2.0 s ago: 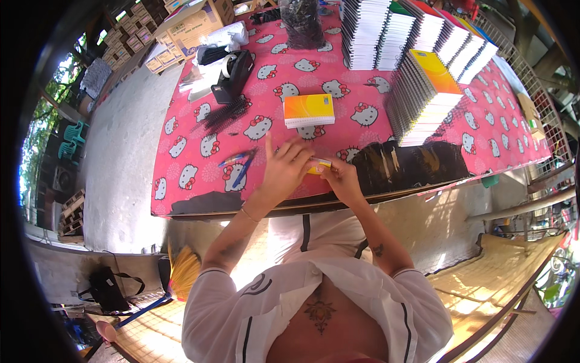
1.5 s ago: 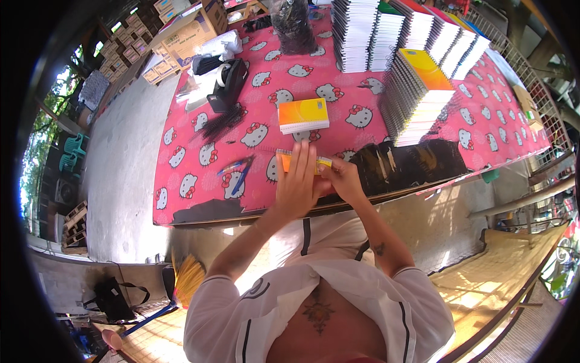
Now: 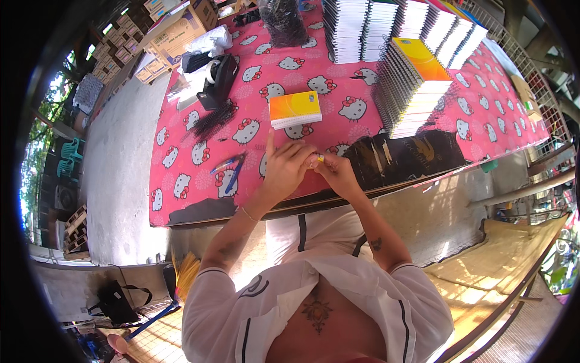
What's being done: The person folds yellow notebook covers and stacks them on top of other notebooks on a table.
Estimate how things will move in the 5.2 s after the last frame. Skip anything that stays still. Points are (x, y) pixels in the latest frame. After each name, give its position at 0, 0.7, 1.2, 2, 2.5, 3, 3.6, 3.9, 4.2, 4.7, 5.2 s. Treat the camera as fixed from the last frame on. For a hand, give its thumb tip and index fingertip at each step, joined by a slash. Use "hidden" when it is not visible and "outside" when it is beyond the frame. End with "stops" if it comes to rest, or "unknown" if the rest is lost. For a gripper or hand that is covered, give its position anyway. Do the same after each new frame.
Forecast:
yellow-orange notebook: (308, 162) (303, 166) (403, 37) (421, 57) stops
yellow-orange notebook: (295, 105) (295, 105) (295, 105) (294, 106) (296, 108) (301, 103) (307, 148) (306, 151) (322, 149) (314, 148) (312, 149)
left hand: (313, 158)/(312, 146) (307, 163)/(304, 155) (384, 48)/(398, 40) (291, 124)/(294, 116) (296, 121)/(297, 112) (305, 113)/(301, 104) (292, 153)/(291, 132) (296, 160)/(294, 136) (260, 132)/(255, 116) (236, 125)/(232, 116) (277, 148)/(275, 140)
right hand: (313, 164)/(312, 158) (322, 162)/(323, 158) (442, 85)/(465, 70) (358, 143)/(358, 128) (320, 124)/(325, 104) (324, 115)/(321, 103) (319, 150)/(322, 137) (316, 150)/(319, 133) (333, 148)/(332, 143) (324, 152)/(321, 144) (323, 151)/(318, 144)

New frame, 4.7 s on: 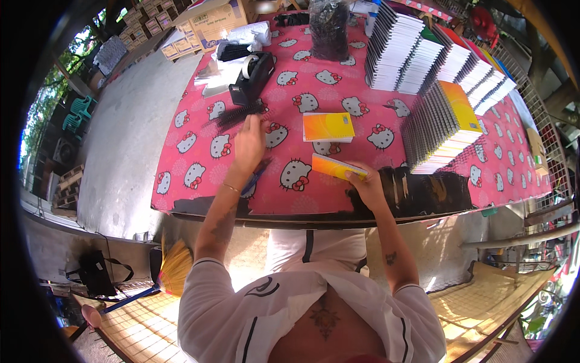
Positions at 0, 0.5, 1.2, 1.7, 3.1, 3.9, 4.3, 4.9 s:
yellow-orange notebook: (339, 168) (337, 169) (341, 176) (336, 185) (320, 184) (331, 190) (377, 133) (463, 105)
black spiral coil: hidden (297, 155) hidden hidden (317, 175) (334, 183) hidden hidden
left hand: (263, 126)/(261, 116) (304, 161)/(304, 152) (326, 172)/(318, 139) (330, 184)/(318, 147) (342, 218)/(337, 184) (336, 187)/(336, 178) (372, 137)/(375, 123) (454, 78)/(452, 66)
right hand: (347, 173)/(344, 165) (346, 172)/(342, 164) (347, 175)/(343, 167) (339, 181)/(337, 171) (332, 188)/(329, 177) (351, 186)/(351, 182) (414, 174)/(436, 153) (474, 105)/(477, 95)

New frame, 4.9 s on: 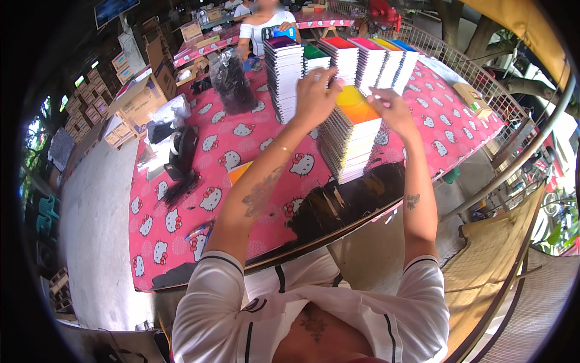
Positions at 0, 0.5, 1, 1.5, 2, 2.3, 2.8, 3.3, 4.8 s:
yellow-orange notebook: (240, 172) (251, 172) (247, 169) (249, 169) (249, 169) (265, 211) (272, 209) (269, 209) (268, 218)
black spiral coil: hidden hidden hidden hidden hidden hidden hidden (231, 203) (237, 213)
left hand: (340, 84)/(336, 75) (256, 188)/(257, 180) (251, 176)/(251, 170) (255, 177)/(255, 173) (248, 175)/(249, 161) (260, 215)/(259, 199) (236, 196)/(233, 183) (234, 203)/(234, 195) (254, 216)/(250, 212)
right hand: (368, 99)/(372, 88) (293, 172)/(290, 154) (276, 186)/(278, 170) (277, 178)/(280, 165) (278, 181)/(289, 152) (279, 212)/(279, 193) (285, 209)/(282, 202) (283, 209)/(279, 203) (282, 216)/(278, 210)

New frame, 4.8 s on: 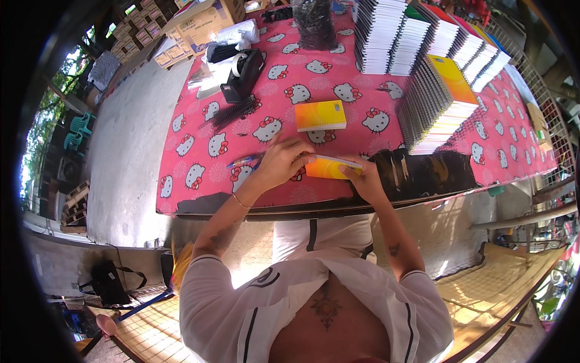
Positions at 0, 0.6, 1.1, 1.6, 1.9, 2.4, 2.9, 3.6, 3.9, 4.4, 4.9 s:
yellow-orange notebook: (333, 168) (332, 167) (326, 177) (327, 183) (329, 185) (332, 183) (327, 182) (327, 175) (327, 178) (329, 173) (329, 174)
blue-handled pliers: (247, 164) (247, 164) (247, 164) (247, 164) (247, 164) (247, 164) (247, 164) (247, 164) (247, 164) (252, 166) (310, 192)
black spiral coil: (295, 152) (289, 156) (284, 160) (285, 167) (288, 168) (292, 160) (293, 161) (295, 165) (292, 162) (289, 152) (300, 147)
left hand: (312, 160)/(309, 155) (323, 172)/(307, 136) (312, 174)/(306, 152) (309, 174)/(307, 168) (312, 180)/(307, 173) (326, 198)/(310, 163) (311, 169)/(312, 156) (308, 174)/(308, 159) (319, 194)/(310, 166) (255, 169)/(245, 150) (311, 198)/(309, 175)
right hand: (342, 167)/(338, 160) (336, 166)/(332, 158) (332, 177)/(330, 167) (334, 182)/(330, 172) (338, 183)/(332, 173) (335, 181)/(333, 172) (334, 180)/(331, 170) (333, 179)/(329, 169) (333, 179)/(329, 169) (338, 181)/(336, 168) (339, 185)/(336, 169)

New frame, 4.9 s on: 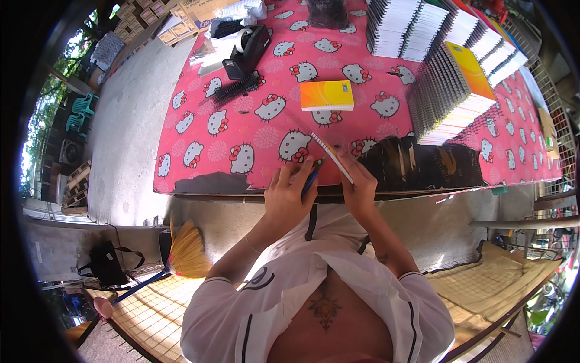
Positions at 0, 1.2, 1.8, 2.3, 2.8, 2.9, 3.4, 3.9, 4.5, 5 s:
yellow-orange notebook: (333, 157) (335, 154) (347, 160) (339, 165) (337, 165) (337, 165) (337, 158) (338, 153) (334, 153) (340, 160)
blue-handled pliers: (312, 176) (267, 154) (251, 153) stops
black spiral coil: (304, 127) (301, 128) (319, 133) (319, 148) (317, 148) (318, 148) (324, 144) (327, 143) (330, 142) (343, 151)
left hand: (313, 182)/(311, 157) (282, 158)/(268, 137) (338, 165)/(333, 130) (331, 157)/(334, 150) (330, 159)/(335, 150) (328, 160)/(334, 151) (346, 173)/(333, 135) (347, 170)/(344, 136) (353, 180)/(353, 150) (349, 159)/(350, 151)
right hand: (343, 170)/(341, 152) (342, 165)/(341, 149) (346, 159)/(344, 152) (344, 165)/(340, 153) (341, 165)/(337, 154) (342, 165)/(337, 153) (339, 162)/(337, 151) (342, 161)/(341, 149) (342, 163)/(342, 150) (363, 160)/(362, 155)

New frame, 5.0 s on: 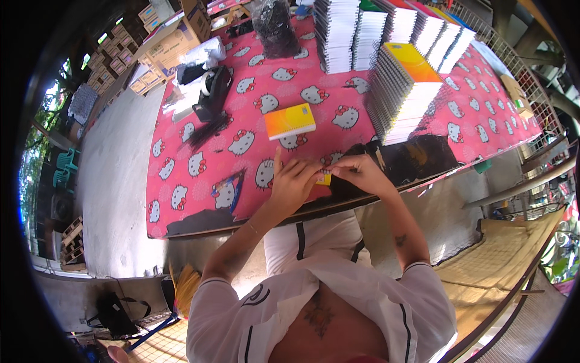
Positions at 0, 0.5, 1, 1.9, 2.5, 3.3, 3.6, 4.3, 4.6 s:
yellow-orange notebook: (310, 177) (316, 173) (411, 61) stops
yellow-orange notebook: (289, 120) (289, 120) (289, 120) (289, 116) (315, 166) (309, 168) (311, 166) (309, 170) (309, 172)
black spiral coil: hidden hidden hidden hidden hidden (258, 156) (269, 163) stops
left hand: (319, 175)/(319, 167) (318, 170)/(321, 161) (396, 74)/(406, 68) (286, 128)/(289, 124) (288, 158)/(278, 137) (266, 157)/(264, 150) (275, 169)/(273, 162) (281, 167)/(280, 158) (288, 168)/(288, 156)
right hand: (333, 173)/(331, 169) (333, 167)/(340, 159) (423, 86)/(433, 71) (317, 139)/(322, 123) (323, 171)/(323, 159) (320, 171)/(319, 163) stops

